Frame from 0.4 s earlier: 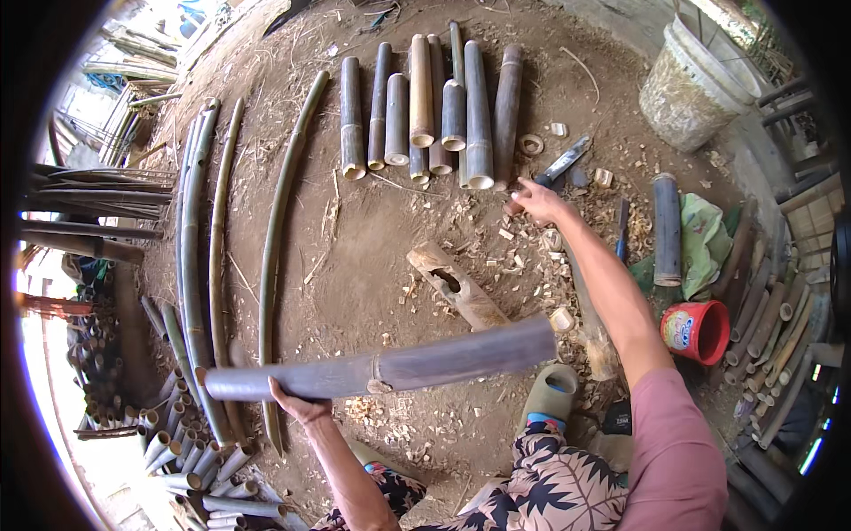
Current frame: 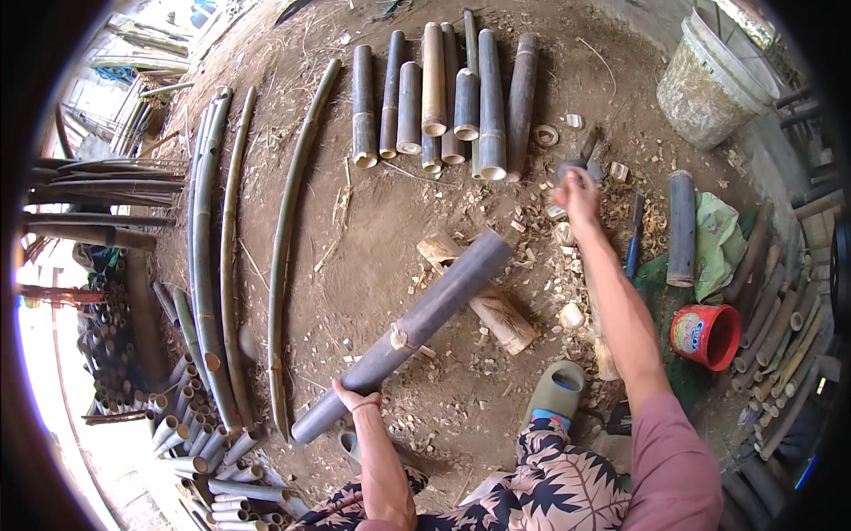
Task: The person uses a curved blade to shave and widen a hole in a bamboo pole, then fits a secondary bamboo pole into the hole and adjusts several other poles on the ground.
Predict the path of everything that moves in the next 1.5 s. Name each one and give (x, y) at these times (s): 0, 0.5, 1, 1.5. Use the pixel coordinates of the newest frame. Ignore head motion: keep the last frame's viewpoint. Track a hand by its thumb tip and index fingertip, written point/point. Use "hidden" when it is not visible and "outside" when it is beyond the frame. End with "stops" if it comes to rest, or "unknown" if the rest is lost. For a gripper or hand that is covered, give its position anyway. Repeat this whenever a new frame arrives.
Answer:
long gray bamboo pole: (403, 337) (378, 348) (390, 339) (383, 401)
curved machete with dark handle: (581, 157) (558, 241) (531, 251) (519, 260)
short tan bamboo piece with a hole: (479, 295) (479, 295) (492, 290) (478, 351)
left hand: (328, 378)/(346, 369) (353, 391)/(338, 357) (409, 350)/(400, 307) (379, 421)/(357, 382)
right hand: (567, 172)/(563, 169) (563, 285)/(578, 261) (504, 331)/(515, 292) (529, 314)/(550, 285)

